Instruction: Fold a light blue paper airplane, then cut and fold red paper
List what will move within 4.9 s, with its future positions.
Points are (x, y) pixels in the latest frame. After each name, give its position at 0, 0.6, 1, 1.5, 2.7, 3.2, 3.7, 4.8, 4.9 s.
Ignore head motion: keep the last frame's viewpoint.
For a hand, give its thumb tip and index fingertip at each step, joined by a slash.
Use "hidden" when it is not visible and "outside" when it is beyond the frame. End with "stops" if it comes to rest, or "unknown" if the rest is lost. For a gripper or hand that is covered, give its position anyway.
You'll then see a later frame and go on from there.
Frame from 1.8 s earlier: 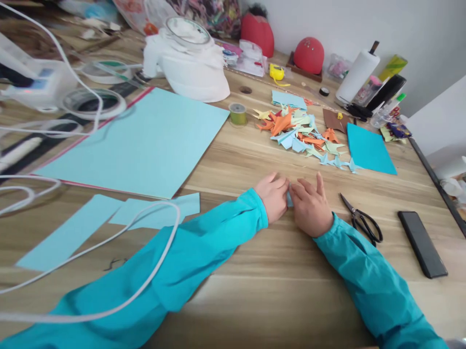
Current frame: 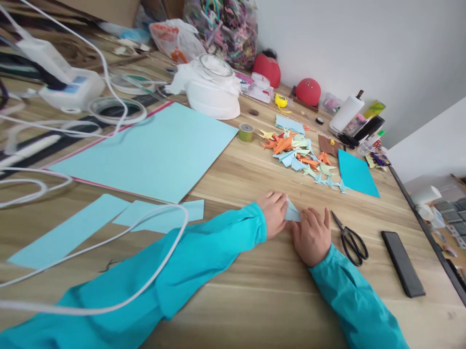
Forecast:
small folded light blue paper: (292, 211) (285, 207) (284, 205) (288, 213) (290, 210) (288, 206) (288, 207) (280, 209) (280, 210)
left hand: (288, 220)/(288, 201) (287, 220)/(285, 204) (287, 220)/(282, 208) (286, 215)/(283, 212) (288, 216)/(284, 209) (288, 218)/(284, 209) (287, 216)/(284, 209) (279, 203)/(277, 200) (278, 202)/(276, 197)
right hand: (293, 221)/(297, 213) (289, 211)/(288, 199) (282, 205)/(283, 196) (289, 209)/(287, 201) (295, 223)/(294, 212) (287, 220)/(288, 205) (289, 220)/(290, 203) (287, 207)/(285, 204) (288, 206)/(285, 203)

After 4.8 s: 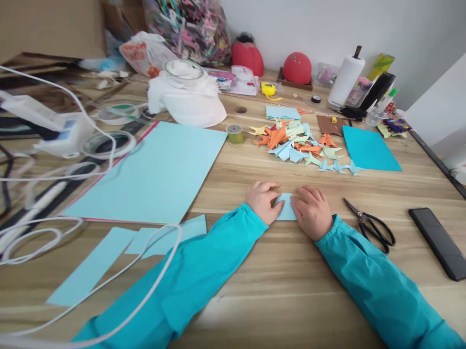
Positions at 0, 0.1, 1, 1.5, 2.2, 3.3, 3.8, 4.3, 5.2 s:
left hand: (283, 200)/(282, 196) (282, 199)/(280, 194) (282, 199)/(281, 196) (286, 204)/(293, 201) (289, 208)/(292, 210) (290, 208)/(291, 205) (289, 209)/(290, 205) (289, 207)/(290, 204) (290, 211)/(289, 204)

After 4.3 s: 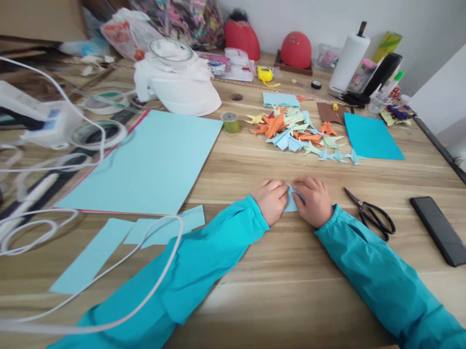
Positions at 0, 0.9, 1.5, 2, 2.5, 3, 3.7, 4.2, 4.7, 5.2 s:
small folded light blue paper: (291, 200) (292, 201) (288, 203) (284, 202) (289, 204) (286, 203) (283, 203) (288, 194) (290, 194) (295, 211)
left hand: (288, 197)/(289, 194) (289, 201)/(288, 195) (284, 216)/(289, 195) (272, 223)/(278, 208) (291, 214)/(292, 196) (281, 219)/(287, 203) (268, 229)/(276, 218) (282, 196)/(277, 193) (294, 180)/(288, 192) (295, 201)/(294, 202)
right hand: (294, 194)/(290, 188) (293, 193)/(287, 187) (292, 196)/(288, 188) (290, 197)/(288, 187) (291, 197)/(287, 188) (292, 198)/(287, 188) (292, 198)/(286, 188) (292, 194)/(293, 181) (303, 186)/(298, 185) (297, 187)/(307, 200)

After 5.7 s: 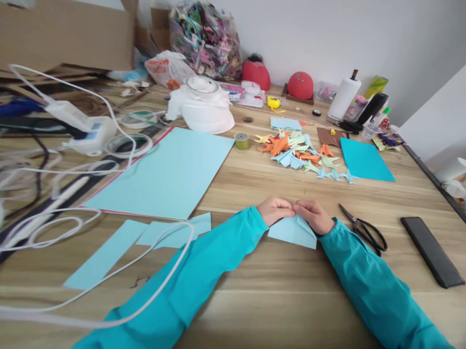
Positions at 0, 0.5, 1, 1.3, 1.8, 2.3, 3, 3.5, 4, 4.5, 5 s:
small folded light blue paper: (294, 230) (291, 231) (299, 225) (295, 232) (294, 233) (302, 224) (297, 229) (296, 228) (294, 224) stops
right hand: (293, 208)/(302, 219) (292, 208)/(299, 219) (299, 202)/(306, 213) (293, 209)/(303, 219) (291, 208)/(298, 221) (301, 199)/(311, 212) (294, 208)/(307, 218) (294, 206)/(302, 218) (291, 210)/(295, 219) (287, 213)/(293, 219) (294, 207)/(297, 216)

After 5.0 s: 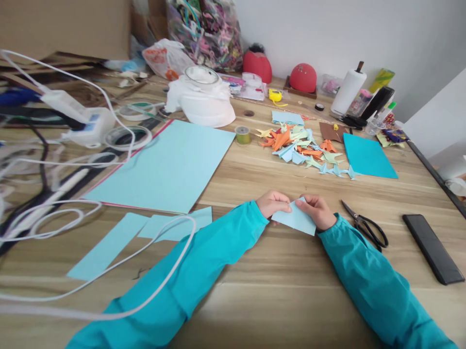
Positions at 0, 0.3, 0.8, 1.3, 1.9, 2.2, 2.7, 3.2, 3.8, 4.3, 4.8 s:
small folded light blue paper: (297, 217) (301, 212) (300, 215) (302, 214) (294, 213) (291, 224) (292, 228) (278, 206) (289, 221) (287, 218) (285, 212)
left hand: (293, 210)/(288, 214) (288, 208)/(286, 212) (295, 204)/(286, 212) (287, 212)/(284, 215) (293, 207)/(283, 209) (296, 206)/(290, 212) (298, 207)/(285, 216) (282, 187)/(276, 196) (299, 207)/(287, 212) (299, 207)/(288, 212) (295, 201)/(286, 206)
right hand: (296, 203)/(298, 212) (300, 198)/(304, 208) (300, 200)/(305, 209) (302, 199)/(308, 208) (300, 203)/(305, 211) (293, 213)/(303, 219) (294, 212)/(300, 218) (308, 207)/(311, 216) (291, 212)/(292, 217) (292, 212)/(294, 217) (299, 209)/(299, 219)

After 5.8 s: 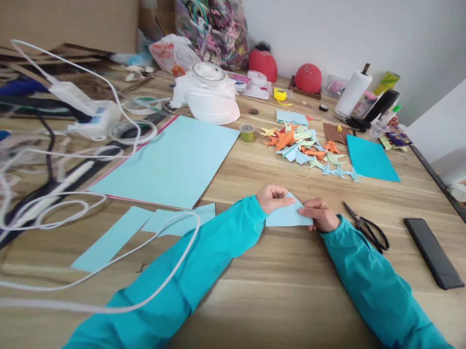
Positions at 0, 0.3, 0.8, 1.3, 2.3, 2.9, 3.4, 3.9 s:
small folded light blue paper: (289, 213) (288, 211) (284, 210) (284, 211) (289, 211) (292, 214) (304, 202) (304, 201)
left hand: (298, 202)/(288, 207) (299, 201)/(294, 205) (297, 206)/(292, 206) (296, 205)/(291, 206) (299, 191)/(294, 204) (301, 198)/(292, 204) (301, 198)/(292, 197) (299, 204)/(292, 206)
right hand: (297, 210)/(307, 222) (300, 208)/(300, 218) (302, 210)/(302, 220) (302, 210)/(302, 219) (291, 207)/(294, 213) (292, 208)/(292, 212) (301, 196)/(304, 193) (296, 202)/(295, 205)

